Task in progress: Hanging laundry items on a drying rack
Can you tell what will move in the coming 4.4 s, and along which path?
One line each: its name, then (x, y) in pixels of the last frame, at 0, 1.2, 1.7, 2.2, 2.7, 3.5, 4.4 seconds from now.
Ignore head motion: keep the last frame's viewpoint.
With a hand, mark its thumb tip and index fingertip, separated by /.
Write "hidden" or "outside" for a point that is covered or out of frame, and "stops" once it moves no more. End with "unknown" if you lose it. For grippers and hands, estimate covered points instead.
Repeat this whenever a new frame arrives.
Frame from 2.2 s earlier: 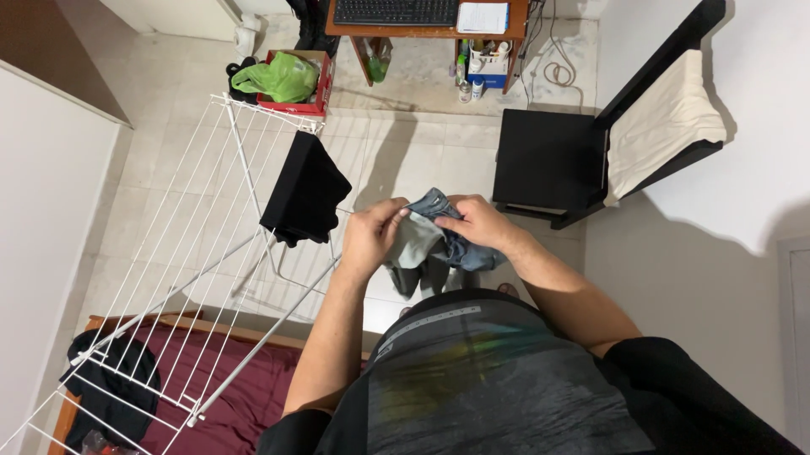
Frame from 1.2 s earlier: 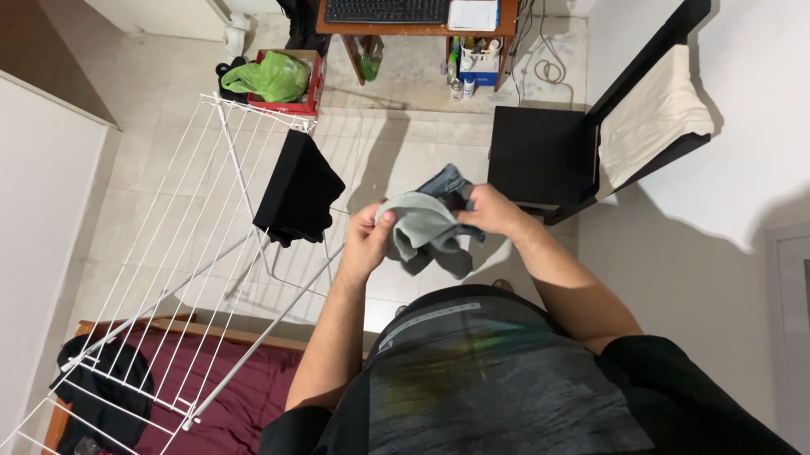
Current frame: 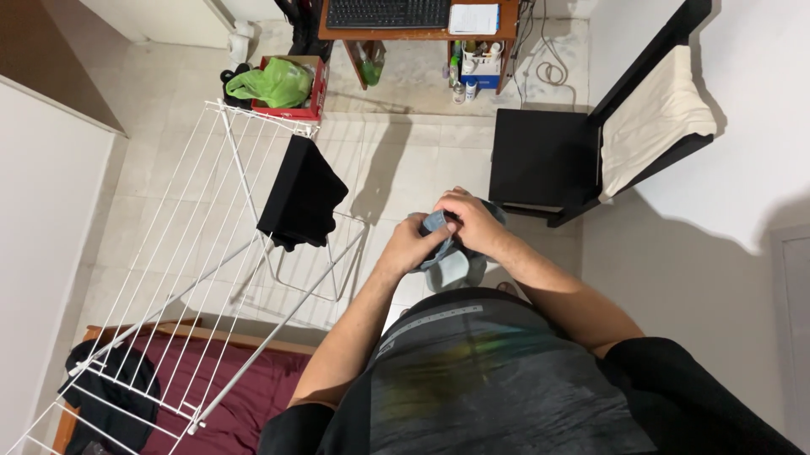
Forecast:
inside-out light blue jeans: (453, 250) (432, 248) (437, 245) (428, 233) (426, 233) (434, 241) (442, 239)
left hand: (460, 226)/(442, 222) (423, 239)/(424, 240) (425, 231)/(422, 235) (443, 237)/(426, 217) (409, 200)/(416, 204) (417, 210)/(414, 208) (427, 215)/(424, 213)
right hand: (439, 219)/(438, 216) (430, 230)/(429, 221) (452, 203)/(445, 190) (452, 200)/(443, 188) (442, 198)/(453, 177) (440, 210)/(436, 205) (441, 201)/(441, 202)

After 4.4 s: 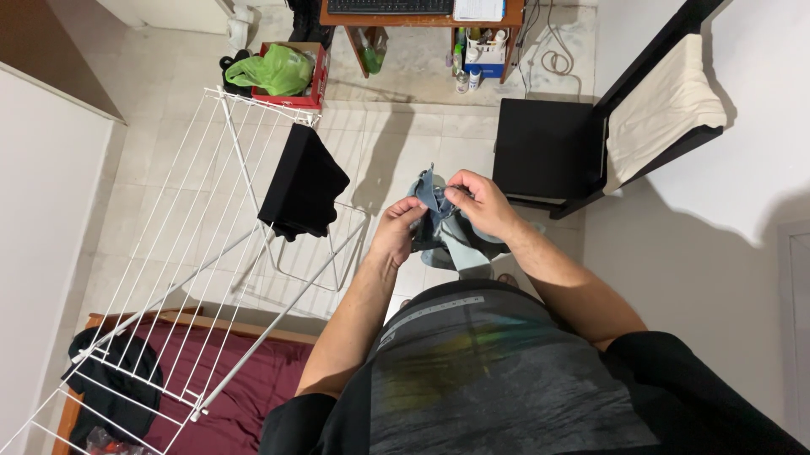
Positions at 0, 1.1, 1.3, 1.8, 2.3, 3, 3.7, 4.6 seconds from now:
inside-out light blue jeans: (445, 230) (446, 224) (443, 222) (441, 225) (432, 240) (435, 247) (442, 250) (442, 255)
left hand: (430, 205)/(427, 203) (395, 232)/(395, 201) (402, 232)/(389, 200) (369, 191)/(376, 188) (427, 198)/(418, 196) (416, 205)/(415, 213) (452, 233)/(438, 217) (447, 228)/(436, 228)
right hand: (445, 191)/(445, 192) (471, 164)/(464, 169) (475, 161)/(468, 166) (472, 165)/(479, 162) (427, 223)/(442, 189) (430, 219)/(422, 215) (433, 219)/(440, 212) (434, 217)/(436, 216)

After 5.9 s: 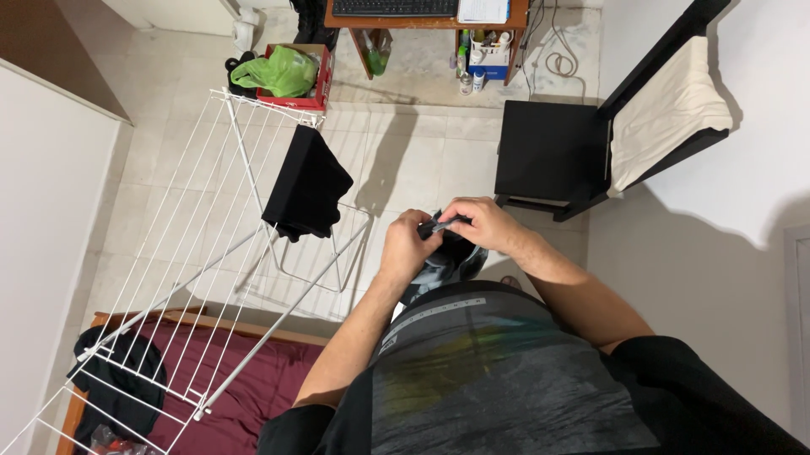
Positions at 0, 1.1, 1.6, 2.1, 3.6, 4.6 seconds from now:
inside-out light blue jeans: (445, 255) (449, 256) (450, 256) (444, 246) (434, 211) (450, 206)
left hand: (443, 233)/(430, 224) (447, 234)/(438, 227) (442, 223)/(437, 225) (427, 224)/(416, 216) (339, 189)/(336, 175) (351, 243)/(338, 218)
right hand: (447, 227)/(442, 223) (443, 219)/(442, 219) (448, 231)/(440, 219) (450, 212)/(449, 204) (521, 179)/(515, 174) (560, 141)/(559, 124)

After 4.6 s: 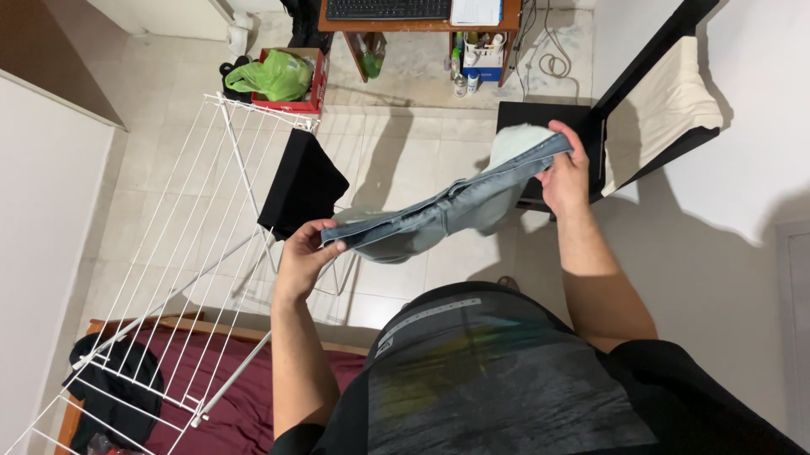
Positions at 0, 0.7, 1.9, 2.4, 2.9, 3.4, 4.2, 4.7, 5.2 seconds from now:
inside-out light blue jeans: (445, 207) (457, 224) (440, 222) (447, 213) (460, 181) (456, 185) (441, 236) (437, 252) (462, 222)
left hand: (347, 246)/(334, 221) (432, 204)/(434, 196) (423, 246)/(412, 225) (446, 246)/(439, 228) (432, 238)/(442, 236) (411, 231)/(412, 230) (448, 211)/(441, 214) (418, 223)/(416, 224) (410, 231)/(400, 241)
right hand: (553, 141)/(552, 125) (461, 177)/(445, 163) (447, 197)/(438, 189) (460, 170)/(441, 165) (504, 136)/(492, 133) (528, 137)/(513, 128) (464, 211)/(467, 149) (430, 239)/(431, 228) (499, 183)/(511, 183)

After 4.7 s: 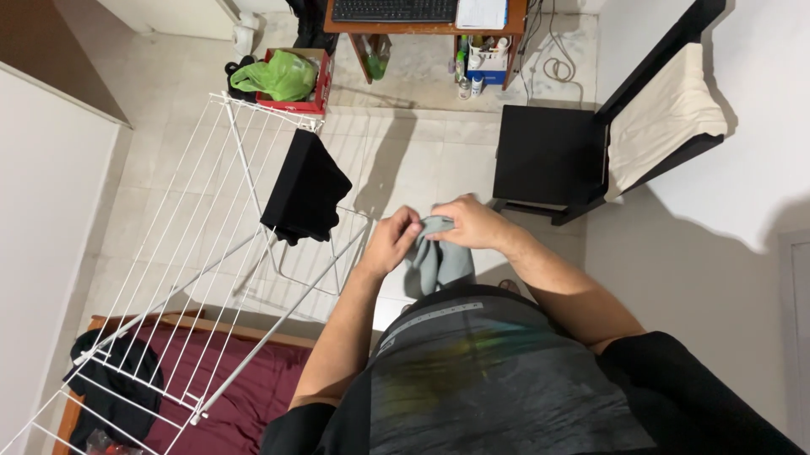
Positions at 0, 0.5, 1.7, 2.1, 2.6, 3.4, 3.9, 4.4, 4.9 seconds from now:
inside-out light blue jeans: (438, 253) (463, 223) (434, 181) (423, 199) (431, 190) (438, 227) (445, 221) (449, 216) (418, 234)
left hand: (419, 224)/(417, 225) (410, 232)/(401, 241) (487, 253)/(481, 254) (379, 195)/(378, 184) (416, 193)/(397, 179) (415, 214)/(393, 193) (419, 217)/(407, 215) (416, 213)/(411, 211) (394, 216)/(389, 213)
right hand: (431, 240)/(432, 229) (500, 185)/(513, 185) (430, 199)/(440, 194) (438, 217)/(431, 211) (451, 196)/(454, 183) (448, 195)/(461, 186) (448, 205)/(469, 209) (471, 207)/(463, 199) (452, 237)/(452, 225)

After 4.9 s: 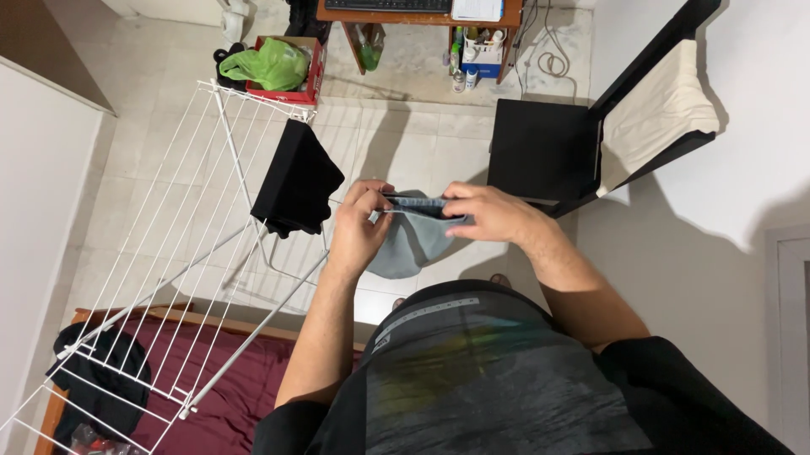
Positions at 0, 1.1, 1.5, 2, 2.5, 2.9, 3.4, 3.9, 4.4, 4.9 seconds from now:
inside-out light blue jeans: (415, 230) (442, 225) (457, 219) (463, 199) (425, 212) (389, 209) (343, 228) (274, 245) (216, 273) (164, 277)
left hand: (392, 211)/(387, 209) (403, 222)/(398, 205) (448, 230)/(449, 216) (439, 203)/(448, 208) (398, 213)/(408, 217) (353, 210)/(365, 209) (280, 238)/(330, 218) (299, 287)/(268, 267) (228, 314)/(215, 305) (187, 299)/(133, 305)
right hand: (449, 233)/(449, 221) (459, 207)/(477, 210) (485, 194)/(479, 192) (505, 159)/(510, 143) (439, 202)/(433, 175) (427, 238)/(413, 218) (363, 210)/(354, 210) (294, 250)/(288, 247) (230, 262)/(228, 260) (176, 263)/(173, 262)

